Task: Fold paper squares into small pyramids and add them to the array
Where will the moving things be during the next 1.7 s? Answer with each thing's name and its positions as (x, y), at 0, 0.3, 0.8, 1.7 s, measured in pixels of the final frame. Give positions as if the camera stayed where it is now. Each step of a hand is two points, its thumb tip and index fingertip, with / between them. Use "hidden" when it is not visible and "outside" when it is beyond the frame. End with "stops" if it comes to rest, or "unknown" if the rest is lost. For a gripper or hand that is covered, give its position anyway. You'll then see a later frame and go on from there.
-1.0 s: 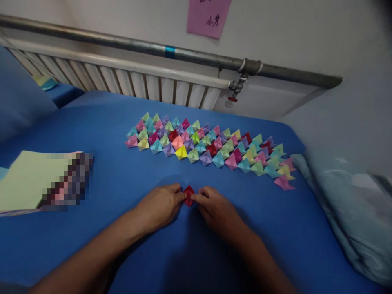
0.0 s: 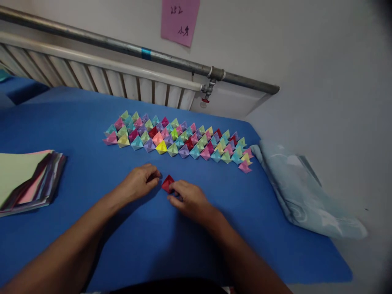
red origami pyramid: (168, 185) (174, 185) (175, 188) (175, 189)
left hand: (156, 178)/(158, 178) (155, 175)/(160, 174) (158, 184)/(166, 177) (166, 186)/(168, 181)
right hand: (170, 195)/(168, 193) (181, 191)/(177, 196) (184, 188)/(179, 184) (184, 184)/(181, 183)

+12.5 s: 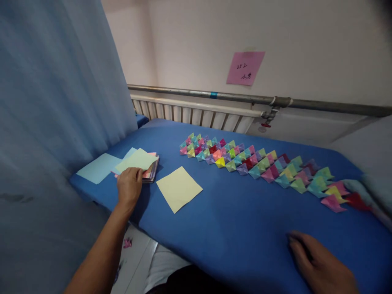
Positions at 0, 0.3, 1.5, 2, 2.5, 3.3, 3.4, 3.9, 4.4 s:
pale green paper square: (136, 161) (159, 163) (243, 261) (241, 256) (241, 257) (256, 228) (259, 235) (254, 256) (260, 232)
left hand: (140, 169)/(142, 172) (155, 177)/(157, 177) (205, 259)/(217, 259) (205, 266)/(213, 261) (205, 258)/(216, 256) (220, 222)/(208, 230) (225, 223)/(214, 227) (218, 224)/(215, 222) (226, 223)/(219, 225)

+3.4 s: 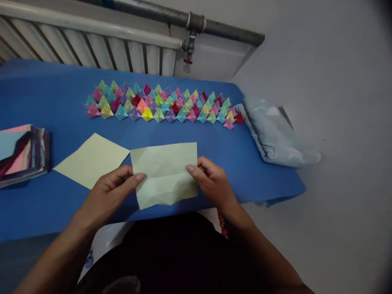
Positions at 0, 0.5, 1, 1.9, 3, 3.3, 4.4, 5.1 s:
pale green paper square: (166, 173) (163, 191) (170, 168) (171, 177) (169, 175) (169, 175) (172, 175) (180, 195)
left hand: (145, 176)/(139, 183) (140, 180)/(138, 179) (150, 174)/(146, 179) (171, 195)/(178, 193) (173, 184)/(169, 185) (170, 184)/(165, 185) (174, 191)/(180, 187) (171, 186)/(177, 185)
right hand: (188, 166)/(194, 177) (191, 182)/(186, 178) (193, 176)/(193, 179) (195, 194)/(187, 188) (193, 185)/(193, 190) (193, 186)/(193, 189) (190, 191)/(188, 182) (179, 179)/(172, 170)

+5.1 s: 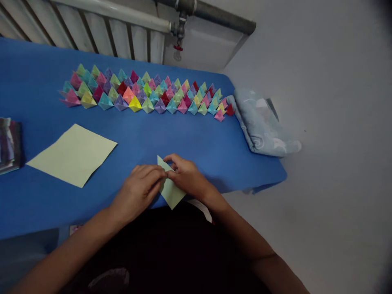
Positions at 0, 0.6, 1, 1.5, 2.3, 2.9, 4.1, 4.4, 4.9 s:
pale green paper square: (170, 186) (170, 181) (172, 181) (168, 176) (168, 175) (167, 174) (174, 111) (175, 119) (177, 125)
left hand: (160, 178)/(166, 176) (164, 196)/(168, 184) (164, 189)/(168, 188) (162, 188)/(166, 190) (165, 182)/(163, 185) (158, 185)/(166, 182) (170, 109)/(164, 115) (170, 114)/(165, 123) (172, 118)/(167, 127)
right hand: (169, 171)/(162, 162) (187, 180)/(181, 173) (193, 186)/(184, 181) (188, 184)/(185, 185) (188, 182)/(189, 185) (180, 181)/(177, 171) (189, 103)/(188, 105) (186, 105)/(185, 104) (182, 115)/(183, 108)

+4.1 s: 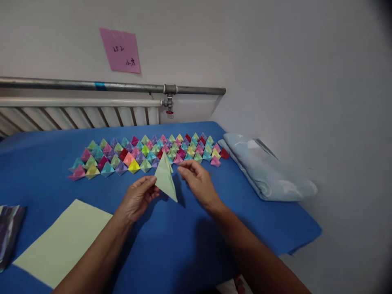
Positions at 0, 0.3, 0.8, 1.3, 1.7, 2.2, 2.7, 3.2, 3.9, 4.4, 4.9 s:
pale green paper square: (165, 177) (168, 184) (171, 189) (172, 193) (160, 202) (156, 199) (157, 206) (161, 199) (164, 256) (167, 258) (168, 258)
left hand: (161, 178)/(157, 181) (162, 181)/(160, 186) (164, 183)/(161, 190) (162, 183)/(162, 194) (160, 180)/(160, 192) (159, 184)/(158, 191) (159, 185)/(156, 195) (163, 191)/(156, 199) (156, 249)/(161, 242) (155, 277)/(165, 257) (157, 267)/(161, 261)
right hand: (177, 171)/(178, 170) (176, 170)/(176, 167) (175, 177)/(175, 169) (169, 183)/(172, 181) (165, 191)/(160, 191) (170, 190)/(165, 181) (161, 193)/(169, 200) (161, 195)/(162, 189) (178, 249)/(171, 249) (181, 270)/(169, 257) (180, 261)/(174, 254)

